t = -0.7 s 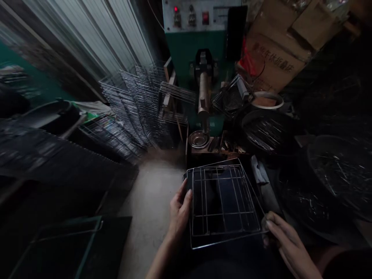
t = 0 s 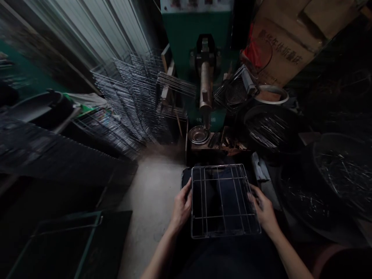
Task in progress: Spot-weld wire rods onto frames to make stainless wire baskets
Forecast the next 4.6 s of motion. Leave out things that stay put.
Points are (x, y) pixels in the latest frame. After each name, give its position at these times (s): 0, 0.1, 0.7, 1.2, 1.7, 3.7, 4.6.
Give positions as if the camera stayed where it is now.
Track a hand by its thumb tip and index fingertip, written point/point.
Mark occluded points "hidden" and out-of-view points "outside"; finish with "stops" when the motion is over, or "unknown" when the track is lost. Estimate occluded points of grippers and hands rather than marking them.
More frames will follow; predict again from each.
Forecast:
rectangular wire basket: (223, 201) (223, 201) (223, 200) (222, 199) (223, 200) (225, 198) (225, 180)
left hand: (194, 189)/(192, 178) (194, 190)/(192, 179) (193, 192)/(190, 180) (192, 190)/(191, 179) (191, 210)/(190, 191) (194, 164)/(192, 158) (224, 185)/(245, 159)
right hand: (249, 194)/(245, 185) (249, 195)/(246, 186) (248, 196)/(245, 188) (248, 197)/(244, 188) (254, 213)/(247, 195) (265, 188)/(258, 180) (329, 175)/(332, 173)

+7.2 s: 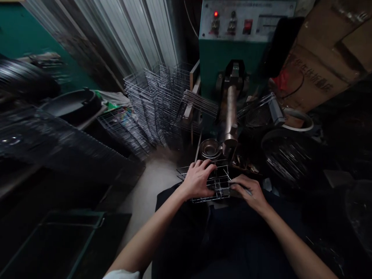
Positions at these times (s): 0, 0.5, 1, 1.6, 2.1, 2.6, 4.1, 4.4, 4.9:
rectangular wire basket: (208, 182) (209, 177) (207, 180) (205, 174) (207, 173) (208, 168) (208, 162) stops
bunch of short wire rods: (240, 188) (236, 193) (236, 192) (234, 184) (235, 176) (233, 169) (236, 164) (236, 163) (235, 161)
left hand: (213, 192)/(216, 169) (211, 188)/(217, 166) (210, 189)/(216, 166) (209, 180)/(215, 159) (211, 173)/(215, 154) (212, 169)/(215, 150) (213, 162)/(214, 143) stops
right hand: (232, 187)/(227, 183) (231, 189)/(225, 181) (230, 188)/(225, 180) (228, 180)/(223, 172) (228, 172)/(224, 166) (229, 166)/(227, 164) (230, 161)/(230, 160) stops

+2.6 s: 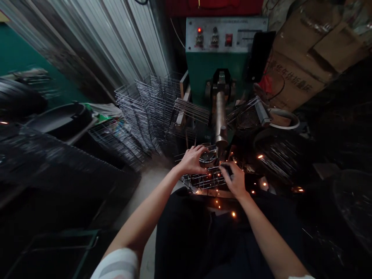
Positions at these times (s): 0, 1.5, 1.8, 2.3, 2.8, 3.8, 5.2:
rectangular wire basket: (203, 172) (204, 166) (204, 166) (205, 166) (209, 165) (223, 173) (238, 170)
bunch of short wire rods: (227, 170) (229, 165) (230, 164) (229, 162) (242, 174) (250, 194) (229, 182)
left hand: (207, 173)/(209, 154) (207, 166)/(207, 147) (208, 165)/(207, 147) (207, 163)/(207, 146) (190, 173)/(181, 143) (207, 188)/(200, 163) (225, 183)/(215, 156)
right hand: (223, 168)/(221, 166) (223, 163)/(223, 162) (223, 162)/(224, 162) (223, 161)/(223, 161) (237, 173)/(236, 173) (243, 195)/(238, 192) (228, 180)/(218, 177)

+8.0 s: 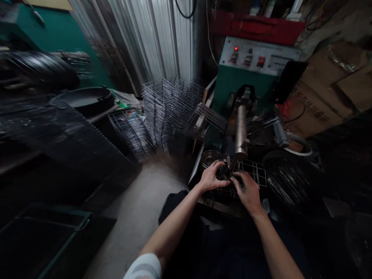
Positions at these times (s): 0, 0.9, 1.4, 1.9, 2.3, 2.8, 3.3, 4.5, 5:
rectangular wire basket: (240, 177) (238, 173) (234, 175) (236, 176) (213, 189) (244, 195) (249, 191) (242, 179) (241, 172)
bunch of short wire rods: (238, 181) (242, 174) (261, 185) (264, 198) (258, 219) (240, 206) (240, 203) (239, 182) (240, 173)
left hand: (229, 184)/(226, 166) (227, 175)/(225, 158) (217, 191)/(203, 171) (215, 190)/(212, 170) (195, 197)/(191, 169) (230, 207)/(225, 183) (233, 202)/(228, 181) (230, 183)/(225, 165) unknown
right hand: (234, 179)/(233, 177) (236, 170)/(236, 170) (256, 185)/(259, 184) (258, 196)/(260, 195) (266, 224)/(251, 212) (237, 205)/(231, 199) (240, 202)/(230, 194) (234, 179)/(233, 178) (236, 171)/(235, 172)

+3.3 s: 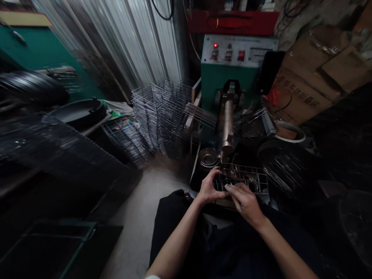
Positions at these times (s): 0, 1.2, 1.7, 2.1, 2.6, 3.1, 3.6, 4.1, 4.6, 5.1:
rectangular wire basket: (241, 182) (234, 171) (232, 165) (229, 165) (228, 169) (205, 179) (225, 192) (240, 184) (239, 178) (238, 178)
bunch of short wire rods: (233, 194) (231, 174) (232, 166) (234, 167) (254, 180) (215, 202) (219, 202) (227, 192) (226, 182) (226, 180)
left hand: (228, 194)/(222, 175) (224, 177)/(217, 160) unknown
right hand: (234, 193)/(223, 186) (226, 172)/(225, 171) (228, 164)/(228, 166) (230, 164)/(229, 166) (247, 178)/(252, 174) (226, 213)/(217, 207) (223, 205)/(214, 203) (233, 197)/(221, 188) (231, 187)/(221, 181) (230, 182)/(221, 177)

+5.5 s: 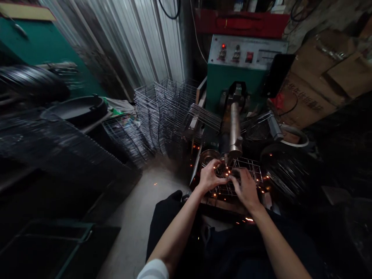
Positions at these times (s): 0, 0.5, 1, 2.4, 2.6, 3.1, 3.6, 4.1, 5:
rectangular wire basket: (237, 177) (236, 170) (235, 168) (236, 170) (236, 170) (234, 171) (230, 173) (230, 181) (229, 186)
bunch of short wire rods: (232, 176) (234, 167) (233, 165) hidden hidden hidden hidden hidden hidden
left hand: (227, 178)/(223, 164) (227, 172)/(221, 158) (226, 171)/(220, 158) (231, 176)/(224, 158) (231, 175)/(224, 160) (227, 173)/(222, 159) (222, 183)/(213, 162) (217, 190)/(210, 167) (212, 199)/(206, 171)
right hand: (232, 175)/(231, 171) (235, 168)/(235, 163) (233, 167)/(235, 161) (301, 244)/(303, 244) (308, 254)/(310, 253) (297, 234)/(299, 235) (304, 246)/(303, 247) (312, 248)/(310, 253) (240, 193)/(238, 194)

